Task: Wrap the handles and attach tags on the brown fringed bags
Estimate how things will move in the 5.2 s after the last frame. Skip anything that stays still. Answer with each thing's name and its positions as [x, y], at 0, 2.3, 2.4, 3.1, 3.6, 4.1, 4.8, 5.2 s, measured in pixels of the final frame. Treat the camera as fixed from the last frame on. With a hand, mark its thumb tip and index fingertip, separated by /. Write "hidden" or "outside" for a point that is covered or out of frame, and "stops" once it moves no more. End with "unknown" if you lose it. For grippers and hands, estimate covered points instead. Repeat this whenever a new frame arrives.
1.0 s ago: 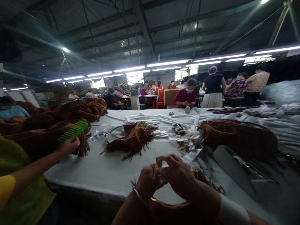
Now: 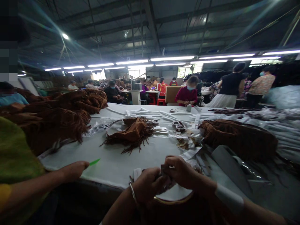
brown fringed bag with white-wrapped handle: [178, 212] [211, 197] [207, 202] [184, 209] [181, 212] [186, 216] [183, 214] [186, 218]
left hand: [168, 176]/[166, 183] [175, 163]/[170, 168] [174, 164]/[170, 169] [169, 167]/[168, 170] [169, 167]/[168, 171] [171, 165]/[171, 163] [161, 157]/[163, 157] [166, 146]/[165, 148]
right hand: [165, 170]/[168, 174] [262, 194]/[267, 201] [239, 184]/[239, 189] [169, 164]/[172, 174] [172, 168]/[171, 174] [168, 167]/[167, 172] [211, 188]/[209, 186] outside/[239, 216]

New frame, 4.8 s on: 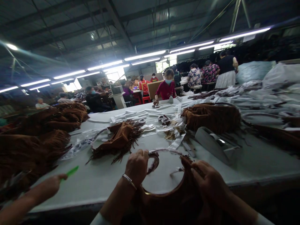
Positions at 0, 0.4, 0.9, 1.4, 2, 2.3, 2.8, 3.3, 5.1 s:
brown fringed bag with white-wrapped handle: [171, 204] [175, 207] [190, 201] [165, 163] [154, 165] [155, 160] [159, 166] [154, 170] [160, 193]
left hand: [145, 157]/[147, 157] [146, 146]/[147, 148] [167, 100]/[163, 103] [151, 94]/[148, 92] [138, 97]/[138, 96] [137, 95]/[137, 92] [134, 99]/[135, 97] [137, 102]/[133, 96] [149, 130]/[150, 132]
right hand: [192, 171]/[191, 169] [218, 196]/[219, 184] outside/[194, 219] [189, 133]/[183, 130] unknown

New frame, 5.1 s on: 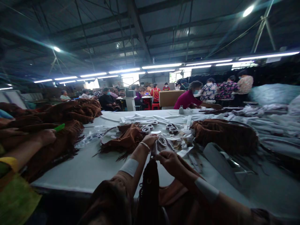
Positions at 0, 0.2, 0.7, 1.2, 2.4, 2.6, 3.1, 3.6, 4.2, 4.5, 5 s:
brown fringed bag with white-wrapped handle: [164, 197] [161, 195] [157, 193] [155, 189] [153, 190] [152, 189] [151, 190] stops
left hand: [159, 135]/[160, 137] [153, 141]/[153, 143] [142, 164]/[142, 169] [137, 156]/[136, 161] [136, 161]/[136, 166] [136, 163]/[136, 166] [130, 164]/[131, 167] [127, 164]/[128, 167] [127, 163]/[127, 161] [130, 163]/[131, 162] [128, 165]/[129, 167]
right hand: [156, 156]/[161, 163] [151, 159]/[155, 164] [149, 159]/[150, 163] [146, 155]/[147, 157] [142, 161]/[142, 164] [142, 161]/[141, 162] [138, 159]/[133, 158] [134, 161]/[134, 164] [133, 160]/[132, 163] [133, 161]/[132, 163] [134, 161]/[135, 164]

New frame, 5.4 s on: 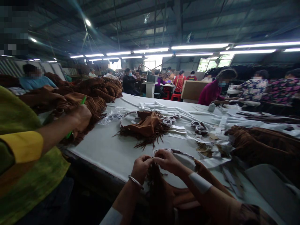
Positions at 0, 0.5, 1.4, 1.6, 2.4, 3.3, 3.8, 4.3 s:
left hand: [153, 160]/[153, 161] [152, 161]/[152, 163] [151, 160]/[149, 162] [154, 160]/[152, 161] [150, 161]/[150, 163] [151, 161]/[151, 160] [149, 161]/[151, 157] [150, 160]/[154, 154]
right hand: [154, 160]/[155, 160] [156, 161]/[154, 165] [153, 155]/[154, 161] [153, 152]/[154, 157] [156, 151]/[157, 156] [154, 153]/[158, 160] [156, 158]/[157, 161] [155, 159]/[157, 160]

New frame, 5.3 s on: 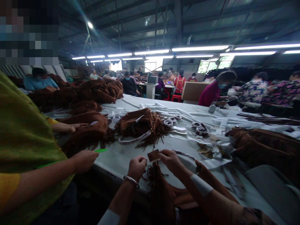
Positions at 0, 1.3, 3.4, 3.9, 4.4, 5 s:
brown fringed bag with white-wrapped handle: [176, 201] outside hidden outside outside [205, 216]
left hand: [146, 160]/[148, 161] [232, 206]/[227, 210] unknown
right hand: [158, 154]/[159, 159] [278, 188]/[270, 195] outside outside [231, 195]/[229, 193] [196, 177]/[194, 179]

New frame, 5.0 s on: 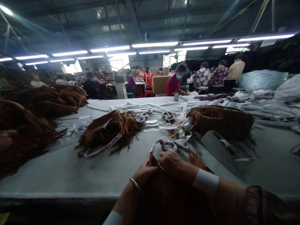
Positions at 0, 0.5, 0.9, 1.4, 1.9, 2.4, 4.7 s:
brown fringed bag with white-wrapped handle: [171, 194] [176, 203] [179, 205] [182, 211] [187, 214] [175, 207] [162, 197]
left hand: [159, 169]/[158, 165] [159, 174]/[154, 156] [158, 167]/[153, 165] [161, 162]/[160, 163] [142, 149]/[139, 153] [154, 164]/[155, 159] [135, 161]/[135, 164]
right hand: [162, 164]/[162, 165] [161, 161]/[161, 163] [163, 177]/[169, 172] [170, 185]/[174, 183] [172, 195]/[177, 191] [159, 163]/[153, 161] [143, 164]/[147, 166]

